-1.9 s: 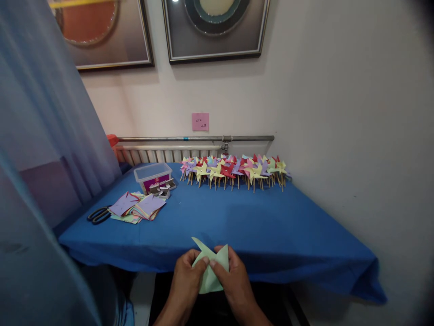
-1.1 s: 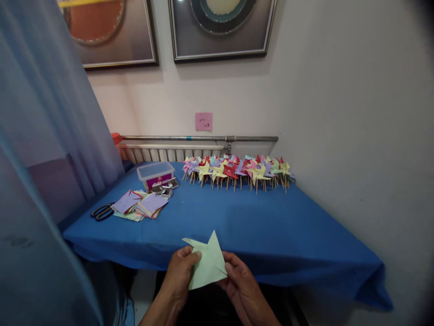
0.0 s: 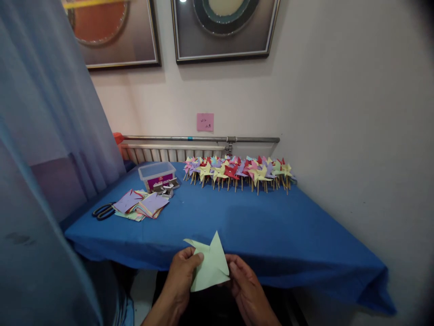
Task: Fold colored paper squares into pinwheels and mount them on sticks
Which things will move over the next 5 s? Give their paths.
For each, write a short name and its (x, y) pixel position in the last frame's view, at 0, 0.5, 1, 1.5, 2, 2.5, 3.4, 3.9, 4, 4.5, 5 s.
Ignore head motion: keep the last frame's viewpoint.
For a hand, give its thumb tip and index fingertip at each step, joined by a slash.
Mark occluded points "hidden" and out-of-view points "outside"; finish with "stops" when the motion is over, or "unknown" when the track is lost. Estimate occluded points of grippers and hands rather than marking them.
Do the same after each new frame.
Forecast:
left hand: (207, 252)/(203, 258) (215, 259)/(211, 263) (215, 259)/(212, 263) (214, 259)/(210, 262) (214, 260)/(210, 264) (217, 260)/(214, 262) (216, 263)/(213, 264) (206, 249)/(206, 254) (209, 251)/(210, 253) (215, 256)/(216, 255) (214, 256)/(212, 261)
right hand: (231, 259)/(219, 259) (218, 258)/(212, 256) (218, 257)/(209, 255) (219, 260)/(210, 258) (217, 263)/(209, 260) (214, 255)/(209, 259) (210, 258)/(207, 261) (220, 283)/(212, 265) (218, 282)/(208, 274) (214, 261)/(220, 271) (212, 258)/(217, 268)

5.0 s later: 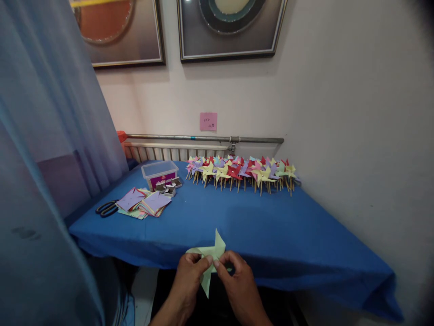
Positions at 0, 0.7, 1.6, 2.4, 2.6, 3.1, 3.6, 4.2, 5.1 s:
light green paper pinwheel: (212, 257) (214, 259) (212, 258) (212, 203) (212, 197) (215, 192) stops
left hand: (217, 256)/(214, 261) (217, 258)/(214, 258) (214, 257)/(211, 259) (210, 201)/(205, 206) (211, 196)/(206, 199) (214, 192)/(210, 195) (215, 192)/(211, 195) (169, 189)/(170, 194) (173, 183)/(173, 187)
right hand: (214, 258)/(220, 268) (218, 253)/(218, 255) (211, 255)/(214, 249) (210, 203)/(207, 201) (209, 196)/(207, 195) (214, 190)/(212, 193) (214, 193)/(212, 195) (215, 191)/(214, 193) (216, 190)/(215, 193)

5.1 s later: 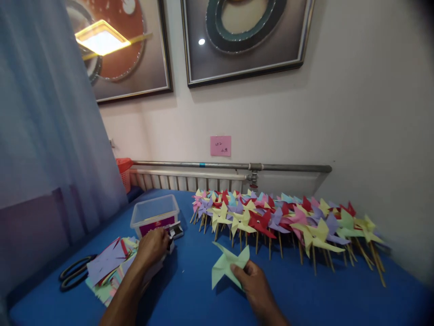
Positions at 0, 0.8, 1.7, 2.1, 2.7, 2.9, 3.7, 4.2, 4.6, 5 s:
light green paper pinwheel: (229, 264) (232, 260) (232, 259) (232, 259) (237, 259) (236, 257) (232, 261) stops
left hand: (166, 235)/(167, 241) (193, 254)/(197, 258) (199, 258)/(203, 259) unknown
right hand: (229, 261)/(227, 261) (231, 259)/(231, 260) (232, 259)/(230, 256) (232, 257)/(230, 255) (232, 256)/(232, 253) (233, 255)/(232, 252) (227, 260)/(225, 252) stops

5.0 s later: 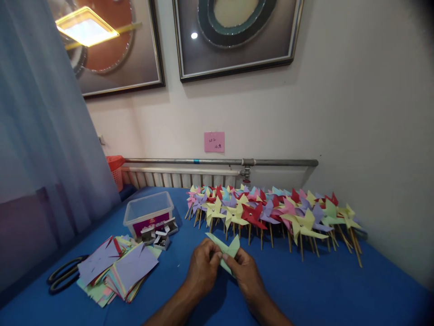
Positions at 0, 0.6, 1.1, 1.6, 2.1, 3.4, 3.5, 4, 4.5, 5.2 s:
light green paper pinwheel: (225, 252) (225, 253) (225, 253) (226, 252) (224, 255) (216, 247) (213, 255) (209, 258) (212, 252) (222, 241)
thin wooden stick: hidden hidden hidden hidden hidden hidden hidden hidden (155, 193) (209, 238)
left hand: (218, 252)/(218, 259) (217, 253)/(217, 259) (217, 253)/(218, 260) (217, 252)/(218, 257) (224, 254)/(216, 258) (195, 229)/(195, 235) (173, 212)/(175, 214) unknown
right hand: (221, 252)/(220, 246) (220, 252)/(219, 246) (220, 251)/(219, 247) (222, 251)/(221, 245) (222, 254)/(223, 251) (216, 247)/(217, 244) (211, 253)/(213, 249) (209, 258)/(209, 253) (213, 251)/(213, 247) (221, 242)/(222, 244)

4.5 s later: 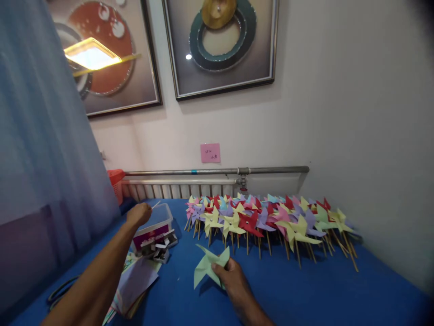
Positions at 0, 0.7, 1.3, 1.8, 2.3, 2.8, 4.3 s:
light green paper pinwheel: (211, 264) (220, 252) (221, 253) (222, 254) (222, 254) (221, 253) (224, 249)
thin wooden stick: (155, 206) (208, 250) (213, 266) (214, 267) (214, 266) (215, 267) (210, 261)
left hand: (151, 205)/(151, 210) (208, 255)/(209, 259) (219, 262)/(215, 270) (219, 262)/(214, 269) (219, 265)/(213, 271) (220, 268)/(214, 272) (214, 260)/(210, 266)
right hand: (211, 263)/(212, 258) (219, 252)/(220, 255) (219, 253)/(221, 255) (221, 252)/(221, 252) (220, 252)/(221, 253) (220, 251)/(221, 251) (222, 251)/(226, 251)

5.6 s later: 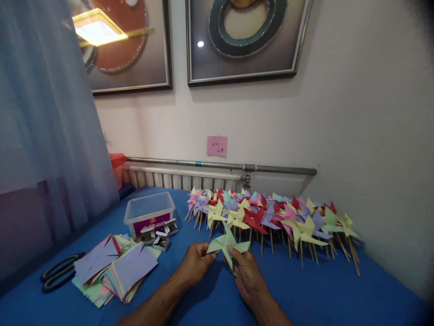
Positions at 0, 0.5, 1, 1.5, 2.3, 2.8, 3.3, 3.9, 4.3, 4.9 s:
light green paper pinwheel: (228, 243) (228, 243) (228, 243) (228, 243) (229, 243) (229, 243) (234, 241) (223, 222) (227, 226) (269, 226)
thin wooden stick: (216, 253) (216, 253) (216, 253) (216, 253) (218, 254) (219, 255) (223, 256) (218, 241) (222, 243) (268, 242)
left hand: (220, 254)/(214, 259) (219, 255)/(214, 260) (219, 253)/(213, 260) (219, 253)/(212, 259) (221, 255)/(214, 261) (222, 255)/(217, 262) (220, 263)/(216, 267) (221, 249)/(213, 255) (221, 254)/(217, 261) (218, 263)/(217, 269)
right hand: (226, 245)/(228, 244) (225, 244)/(228, 245) (225, 246)/(228, 245) (225, 246)/(227, 244) (226, 245)/(228, 243) (227, 243)/(229, 241) (233, 238)/(237, 232) (216, 249)/(217, 257) (218, 250)/(220, 257) (268, 247)/(265, 251)

